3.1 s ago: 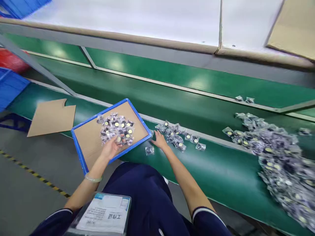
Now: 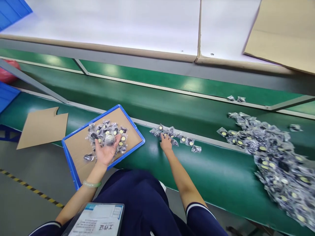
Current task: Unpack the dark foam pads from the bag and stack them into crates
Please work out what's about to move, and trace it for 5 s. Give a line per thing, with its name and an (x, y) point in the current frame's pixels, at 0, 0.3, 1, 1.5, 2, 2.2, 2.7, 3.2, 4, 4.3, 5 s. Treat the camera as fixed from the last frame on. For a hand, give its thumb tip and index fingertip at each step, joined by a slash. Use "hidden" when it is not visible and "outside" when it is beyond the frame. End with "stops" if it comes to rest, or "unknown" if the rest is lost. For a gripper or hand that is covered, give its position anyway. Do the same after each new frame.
small bunch of bagged dark pads: hidden hidden (168, 141) (142, 155) (116, 146) hidden hidden hidden hidden hidden hidden
small bagged dark pad: hidden hidden hidden hidden (136, 157) (138, 158) (138, 168) hidden hidden hidden hidden
small bagged dark pad: hidden hidden hidden hidden (169, 131) (166, 136) (165, 154) (140, 156) hidden hidden hidden
small bagged dark pad: (161, 128) (161, 128) (161, 128) (161, 128) (161, 128) (161, 128) (161, 128) (161, 128) (159, 130) (163, 140) hidden
left hand: (98, 136)/(115, 133) (121, 141)/(130, 142) (99, 139)/(117, 134) (144, 142)/(149, 142) (119, 139)/(122, 143) (141, 161)/(141, 155) (142, 166)/(140, 166) (116, 153)/(118, 139) (116, 134)/(113, 128) (139, 136)/(138, 131) (118, 132)/(114, 124)
right hand: (162, 140)/(162, 134) (163, 143)/(160, 139) (163, 139)/(168, 138) (151, 149)/(153, 141) (168, 136)/(166, 133) (167, 139)/(166, 137) (165, 153)/(165, 156) (139, 157)/(141, 158) (156, 134)/(157, 123) (165, 136)/(164, 133) (165, 126)/(175, 122)

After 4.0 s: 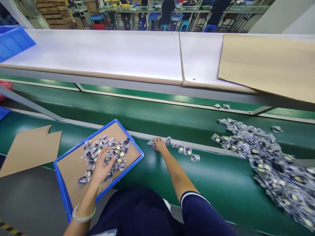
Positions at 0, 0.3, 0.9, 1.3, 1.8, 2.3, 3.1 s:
small bagged dark pad: (157, 142) (162, 152) hidden hidden hidden hidden hidden
small bunch of bagged dark pads: hidden hidden (172, 141) (165, 144) (155, 160) (121, 156) hidden
left hand: (116, 155)/(113, 148) (139, 154)/(137, 149) (118, 152)/(114, 144) (133, 152)/(131, 146) (159, 156)/(156, 148) (128, 154)/(124, 147) (122, 151)/(119, 143)
right hand: (155, 148)/(154, 137) (164, 150)/(162, 147) (162, 140)/(172, 134) (161, 145)/(160, 142) (153, 164)/(153, 151) (171, 150)/(176, 145) (191, 149)/(199, 149)

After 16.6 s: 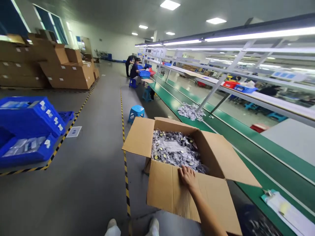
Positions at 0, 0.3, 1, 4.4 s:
open cardboard box of bagged pads: (178, 161) (180, 158) (180, 154) (160, 101)
right hand: (180, 168)/(180, 163) (179, 167)/(180, 164) (204, 173)/(201, 171) (203, 114)/(206, 118)

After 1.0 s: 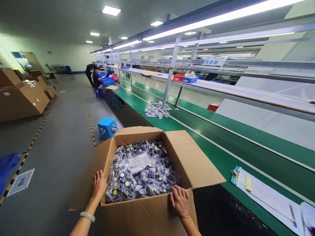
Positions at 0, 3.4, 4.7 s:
open cardboard box of bagged pads: (143, 177) (120, 112) (120, 112)
right hand: (172, 191)/(170, 187) (167, 111)/(171, 114) (133, 98)/(132, 101)

